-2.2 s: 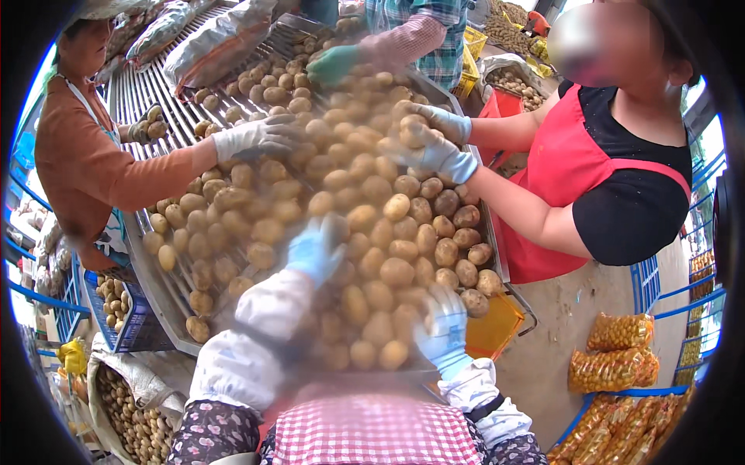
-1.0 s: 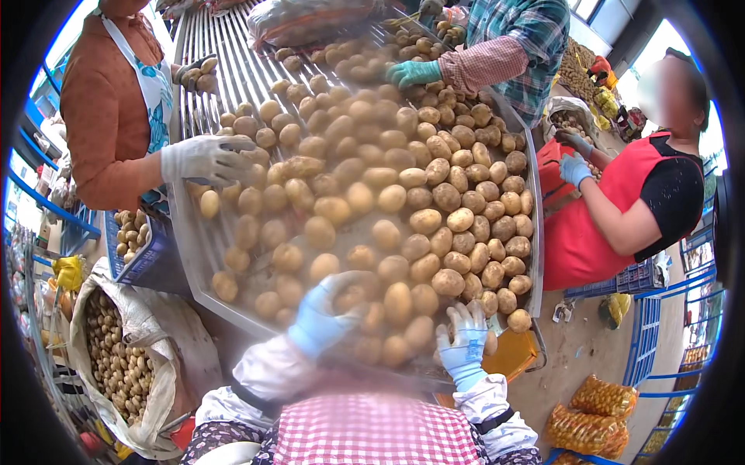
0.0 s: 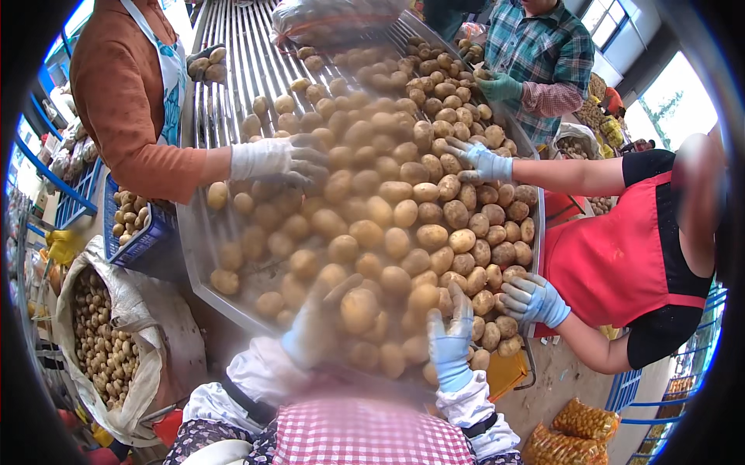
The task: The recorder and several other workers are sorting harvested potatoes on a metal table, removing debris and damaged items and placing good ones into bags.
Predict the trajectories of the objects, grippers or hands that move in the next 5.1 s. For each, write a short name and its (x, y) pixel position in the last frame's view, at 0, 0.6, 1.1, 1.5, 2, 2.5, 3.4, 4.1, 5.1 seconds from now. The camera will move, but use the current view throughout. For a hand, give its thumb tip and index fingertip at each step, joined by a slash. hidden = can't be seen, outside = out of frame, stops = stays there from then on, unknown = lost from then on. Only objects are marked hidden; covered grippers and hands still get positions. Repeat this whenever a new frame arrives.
large round tan potato: (359, 309) (397, 319) (390, 332) hidden hidden hidden hidden hidden hidden
left hand: (321, 278)/(360, 281) (405, 335)/(414, 304) (393, 353)/(401, 317) (331, 308)/(322, 278) (281, 299)/(268, 265) (282, 298)/(269, 265) (309, 302)/(304, 269) (368, 313)/(366, 305) (394, 269)/(428, 281)
right hand: (425, 313)/(448, 286) (415, 317)/(404, 304) (403, 306)/(390, 302) (408, 344)/(412, 327) (412, 301)/(430, 269) (420, 241)/(441, 217) (443, 348)/(456, 326) (455, 370)/(464, 359) (435, 285)/(433, 269)

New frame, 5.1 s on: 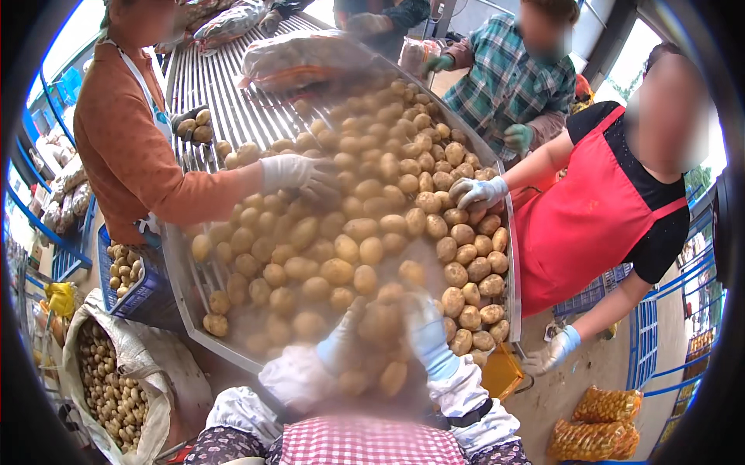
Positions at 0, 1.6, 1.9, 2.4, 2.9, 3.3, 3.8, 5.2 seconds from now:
large brown potato: (382, 323) (395, 356) (391, 353) (385, 349) (387, 346) (312, 322) (286, 333) (290, 328)
left hand: (360, 298)/(398, 304) (382, 332)/(394, 335) (398, 363)/(404, 338) (393, 371)/(392, 323) (397, 371)/(400, 323) (324, 338)/(313, 295) (293, 344)/(279, 312) (302, 339)/(283, 303)
right hand: (408, 307)/(405, 292) (374, 364)/(403, 338) (383, 357)/(395, 339) (380, 357)/(382, 326) (394, 336)/(385, 324) (433, 324)/(446, 302) (432, 322)/(442, 299) (398, 310)/(414, 287)

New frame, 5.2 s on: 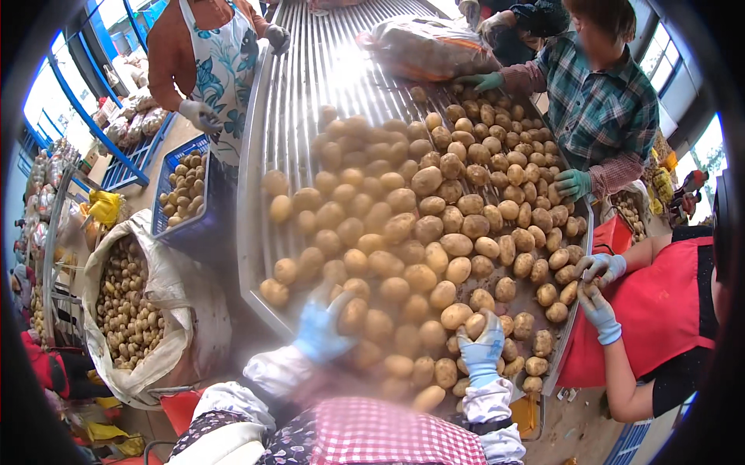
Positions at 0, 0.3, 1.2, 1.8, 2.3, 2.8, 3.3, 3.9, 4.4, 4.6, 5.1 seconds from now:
large brown potato: (353, 316) (313, 293) (220, 272) hidden hidden hidden hidden hidden hidden hidden hidden
large golden potato: hidden hidden hidden hidden (326, 281) (314, 294) (290, 290) hidden hidden hidden hidden
left hand: (360, 330)/(355, 291) (310, 304)/(334, 286) (207, 273)/(228, 265) (233, 216)/(269, 210) (309, 249)/(351, 270) (302, 304)/(345, 279) (284, 294)/(316, 273) (181, 249)/(181, 240) (375, 320)/(389, 276) (398, 375)/(421, 336) (414, 334)/(418, 313)
right hand: (459, 329)/(482, 312) (423, 345)/(436, 326) (419, 311)/(431, 303) (408, 289)/(413, 285) (412, 360)/(430, 333) (410, 365)/(431, 337) (421, 366)/(438, 336) (400, 357)/(411, 332) (455, 411)/(472, 402) (446, 400)/(477, 385) (445, 391)/(460, 373)

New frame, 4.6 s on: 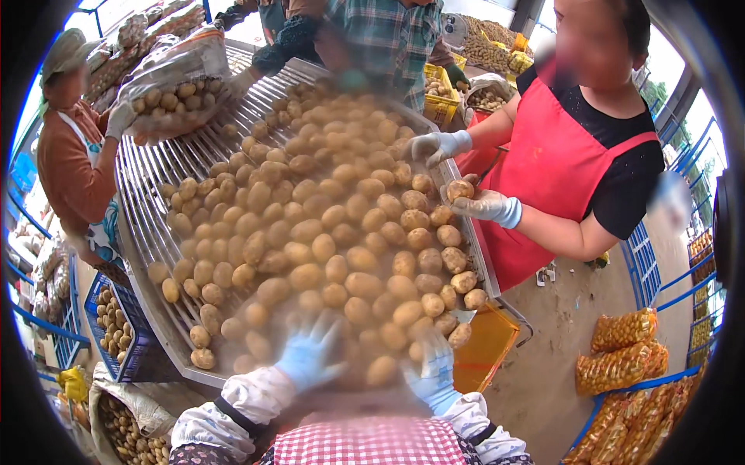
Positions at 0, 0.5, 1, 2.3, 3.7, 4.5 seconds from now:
left hand: (345, 367)/(339, 323) (261, 325)/(271, 308) (500, 170)/(505, 152) (369, 301)/(358, 267) (304, 372)/(281, 341) (304, 364)/(280, 332)
right hand: (404, 362)/(419, 333) (395, 355)/(394, 333) (382, 351)/(377, 332) (415, 334)/(417, 310) (357, 236)/(357, 206) (411, 327)/(413, 287)

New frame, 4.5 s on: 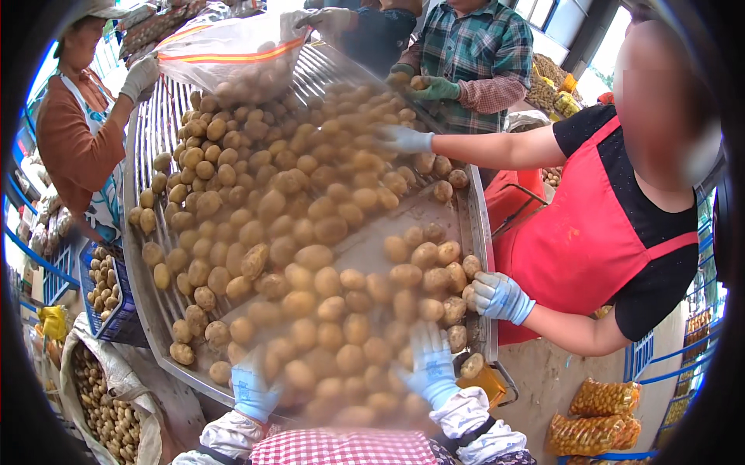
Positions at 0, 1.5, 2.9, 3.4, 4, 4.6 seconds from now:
left hand: (280, 380)/(264, 344) (245, 356)/(236, 326) (142, 292)/(128, 271) (277, 342)/(274, 303) (264, 312)/(262, 277) (288, 335)/(274, 279)
right hand: (398, 367)/(411, 329) (348, 381)/(350, 343) (344, 376)/(350, 345) (344, 363)/(357, 333) (333, 385)/(343, 352) (361, 376)/(383, 342)

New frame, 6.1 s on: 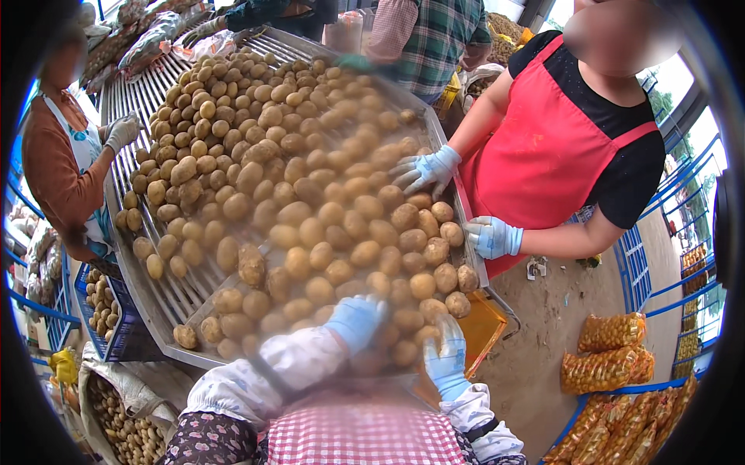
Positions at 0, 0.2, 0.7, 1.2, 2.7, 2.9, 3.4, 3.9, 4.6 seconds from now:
round tan potato: hidden (372, 309) (365, 324) (364, 329) hidden hidden hidden hidden hidden
light brown potato: hidden hidden hidden hidden hidden hidden hidden (318, 234) (357, 312)
left hand: (369, 321)/(374, 309) (362, 303)/(372, 289) (361, 326)/(379, 310) (376, 345)/(372, 304) (274, 333)/(257, 309) (279, 335)/(261, 312) (282, 336)/(267, 312) (279, 337)/(265, 312) (339, 322)/(357, 298)
right hand: (426, 338)/(435, 314) (400, 326)/(411, 299) (380, 326)/(373, 301) (394, 304)/(389, 297) (356, 301)/(353, 275) (365, 280)/(367, 267) (322, 260)/(319, 235) (307, 247)/(314, 216) (363, 294)/(351, 293)

